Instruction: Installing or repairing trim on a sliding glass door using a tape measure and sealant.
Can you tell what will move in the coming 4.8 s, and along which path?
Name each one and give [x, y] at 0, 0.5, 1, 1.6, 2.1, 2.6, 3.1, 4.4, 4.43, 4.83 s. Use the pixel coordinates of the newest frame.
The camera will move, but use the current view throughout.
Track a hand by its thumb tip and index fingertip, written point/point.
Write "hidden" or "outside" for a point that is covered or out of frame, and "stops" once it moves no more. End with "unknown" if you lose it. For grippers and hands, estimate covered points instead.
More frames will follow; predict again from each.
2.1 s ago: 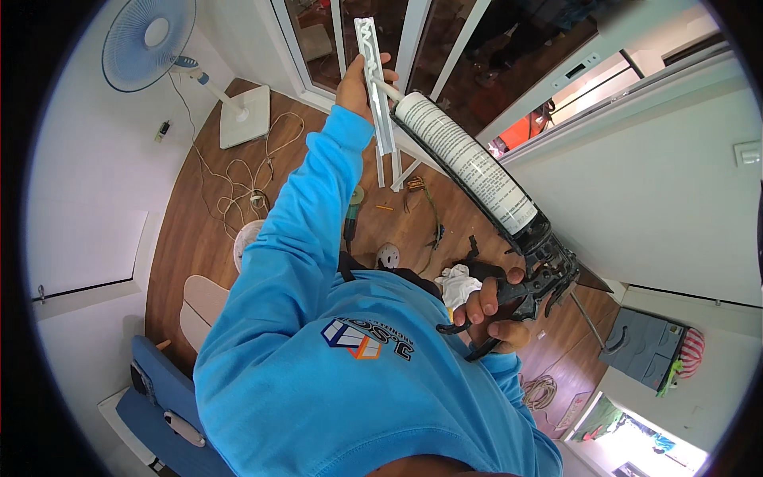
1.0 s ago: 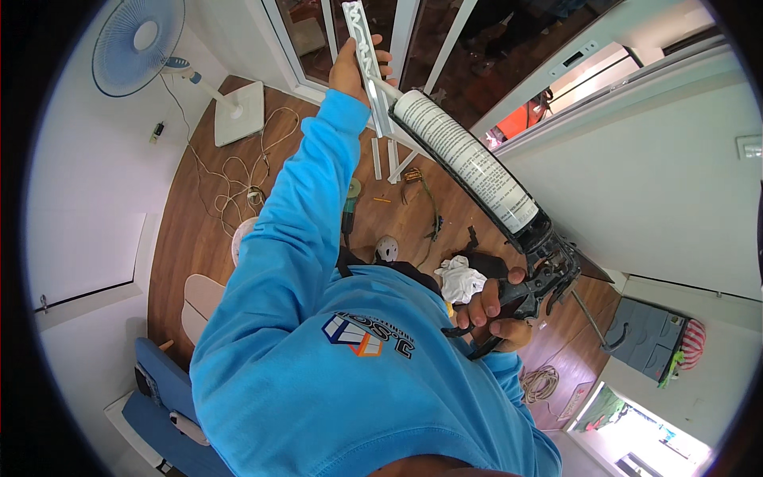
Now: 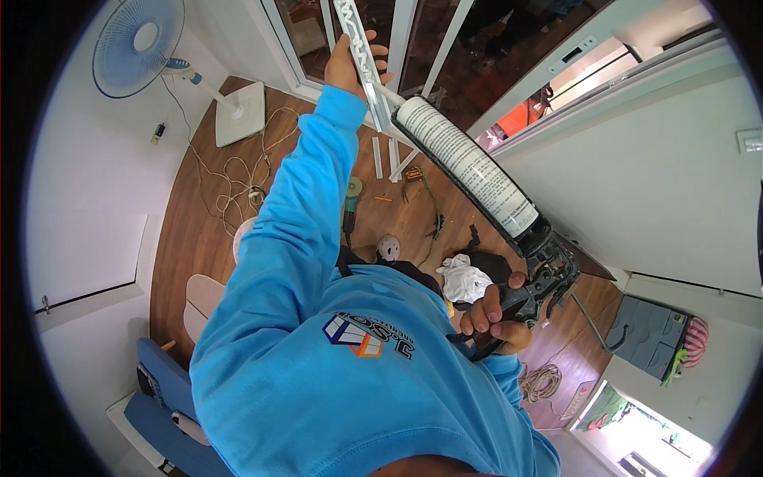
white trim strip: [364, 60] [360, 53] [357, 50] [352, 50] [351, 44] [346, 41] [342, 38] [339, 36] [338, 36] [338, 47]
left hand: [344, 35]/[374, 35] [337, 32]/[369, 28] [332, 29]/[363, 22] [328, 29]/[359, 21] [327, 23]/[358, 16] [322, 21]/[351, 13] [317, 19]/[344, 12] [316, 16]/[337, 9] [316, 15]/[338, 9] [312, 27]/[335, 20]
right hand: [497, 331]/[516, 280] [497, 334]/[518, 282] [499, 333]/[518, 285] [501, 334]/[518, 285] [500, 335]/[517, 284] [500, 335]/[517, 284] [500, 334]/[517, 286] [501, 336]/[518, 286] [501, 336]/[518, 286] [498, 336]/[521, 265]

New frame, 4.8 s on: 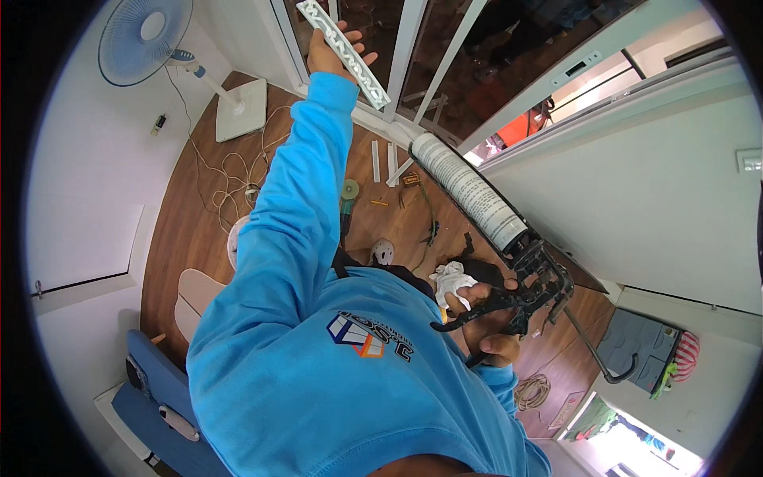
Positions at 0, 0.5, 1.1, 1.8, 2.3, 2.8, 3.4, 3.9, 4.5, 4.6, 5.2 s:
caulking gun with white sealant tube: [502, 228] [568, 231] [489, 216] [491, 213] [493, 214] [470, 205] [457, 203] stops
white trim strip: [345, 51] [336, 94] [335, 82] [342, 83] [336, 91] [314, 103] [326, 102] [330, 103] [333, 98] stops
left hand: [321, 30]/[344, 24] [313, 76]/[330, 69] [314, 66]/[336, 61] [317, 68]/[341, 61] [309, 74]/[330, 67] [290, 84]/[314, 77] [306, 80]/[332, 76] [312, 80]/[336, 77] [315, 76]/[341, 72] stops
right hand: [484, 344]/[510, 276] [525, 359]/[565, 297] [514, 330]/[545, 272] [558, 310]/[542, 268] [563, 299]/[541, 264] [510, 331]/[527, 263] [512, 333]/[521, 263] [512, 335]/[520, 266] [507, 331]/[515, 267] stops

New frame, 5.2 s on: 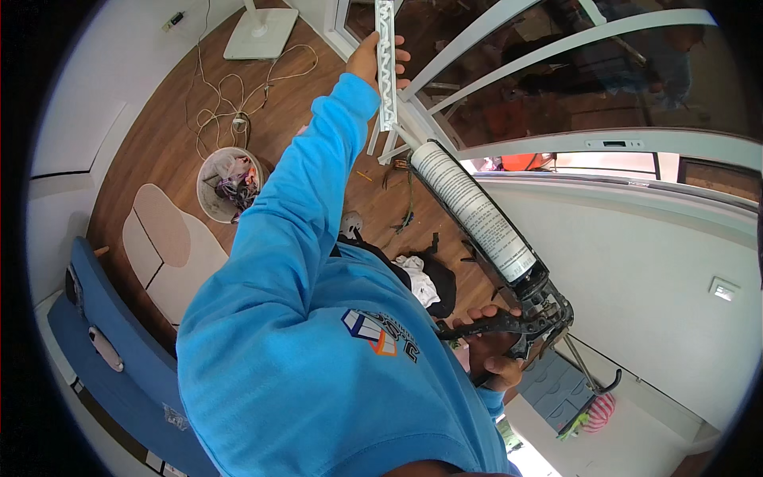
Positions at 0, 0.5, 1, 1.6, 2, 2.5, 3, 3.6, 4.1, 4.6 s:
caulking gun with white sealant tube: [507, 253] [513, 253] [510, 252] [392, 94] [348, 108] [358, 113] stops
white trim strip: [386, 62] [384, 67] [354, 82] [236, 135] [253, 124] [311, 103] [424, 72] [545, 104] [620, 93] [629, 88]
left hand: [378, 34]/[404, 41] [371, 39]/[394, 45] [331, 56]/[354, 56] [216, 119]/[231, 117] [244, 109]/[255, 110] [289, 91]/[302, 93] [422, 44]/[419, 59] [548, 96]/[529, 108] [599, 79]/[583, 73] [616, 61]/[604, 48]
right hand: [488, 366]/[515, 308] [486, 367]/[517, 309] [485, 360]/[514, 303] [462, 155]/[438, 156] [375, 135]/[371, 140] [370, 137]/[370, 137] [443, 102]/[461, 100] [563, 142]/[570, 129] [623, 131]/[633, 119] [629, 122]/[639, 109]

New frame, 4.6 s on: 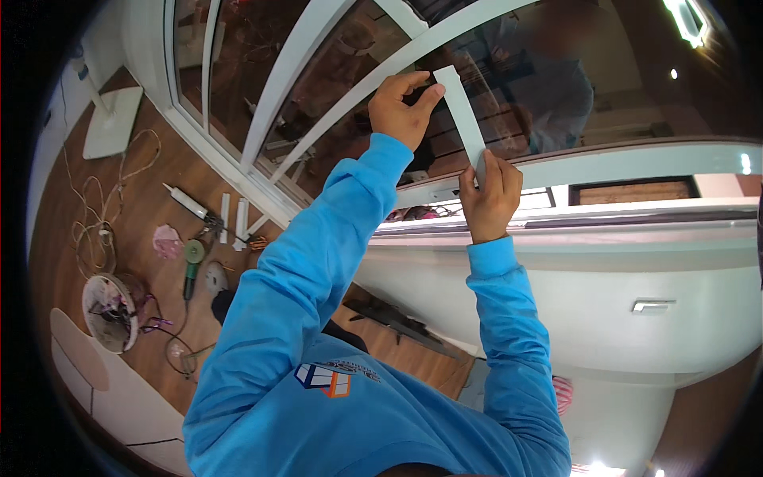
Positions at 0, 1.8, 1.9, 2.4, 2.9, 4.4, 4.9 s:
white trim strip: [467, 124] [468, 98] [468, 97] [472, 97] [473, 97] [481, 103] [481, 113]
left hand: [443, 90]/[426, 76] [448, 66]/[435, 59] [449, 66]/[436, 60] [451, 64]/[439, 59] [456, 64]/[439, 59] [473, 70]/[451, 71] [470, 69]/[450, 74]
right hand: [474, 169]/[487, 150] [480, 146]/[488, 123] [479, 145]/[489, 123] [485, 143]/[492, 121] [489, 144]/[492, 119] [487, 140]/[484, 116] [488, 154]/[493, 130]

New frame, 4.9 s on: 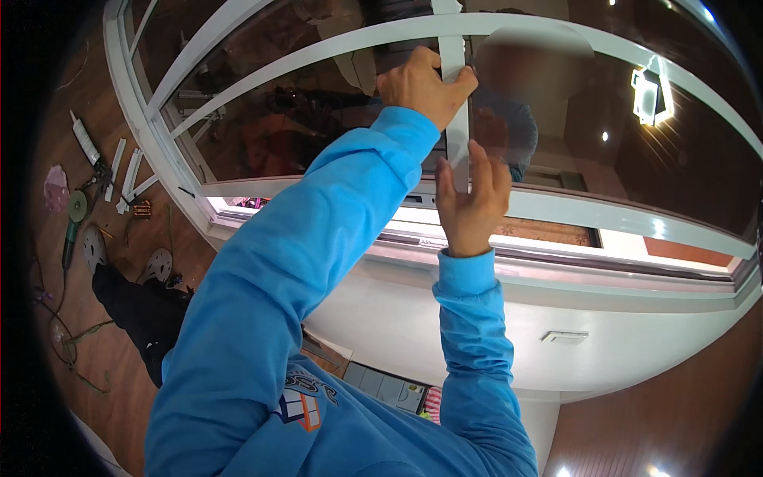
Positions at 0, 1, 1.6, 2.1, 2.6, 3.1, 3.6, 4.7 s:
white trim strip: [458, 122] [455, 145] [469, 130] [474, 135] [482, 127] [486, 127] [488, 128] [486, 115]
left hand: [471, 74]/[441, 69] [461, 66]/[433, 68] [480, 71]/[452, 66] [480, 78]/[455, 73] [481, 77]/[458, 71] [483, 76]/[459, 70] [483, 76]/[459, 73] [454, 202]/[448, 191]
right hand: [450, 166]/[470, 144] [456, 203]/[465, 202] [491, 208]/[501, 202] [479, 214]/[498, 192] [473, 209]/[490, 200] [478, 199]/[488, 197] [479, 196]/[491, 186] [477, 195]/[490, 185]

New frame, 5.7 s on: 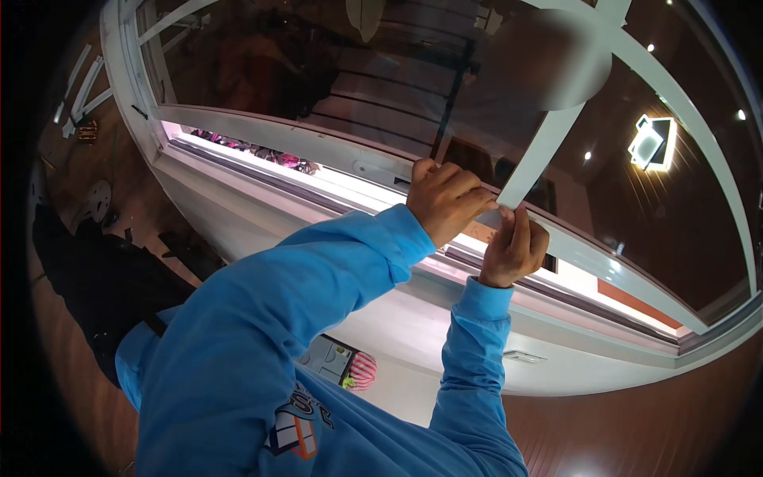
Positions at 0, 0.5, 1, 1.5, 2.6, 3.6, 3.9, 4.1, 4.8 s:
white trim strip: [550, 135] [550, 137] [553, 132] [554, 131] [545, 142] [529, 128] [538, 127] [533, 121] [535, 129]
left hand: [488, 209]/[488, 195] [491, 210]/[490, 198] [488, 207]/[488, 197] [483, 208]/[489, 196] [494, 195]/[480, 192] [474, 198]/[475, 188] [488, 196]/[481, 188] [493, 194]/[478, 189] [515, 87]/[532, 62]
right hand: [502, 208]/[522, 205] [507, 210]/[522, 206] [507, 208]/[520, 207] [510, 205]/[520, 210] [513, 204]/[521, 209] [507, 218]/[513, 211] [514, 205]/[519, 201] [523, 215]/[530, 212] [487, 228]/[495, 224]

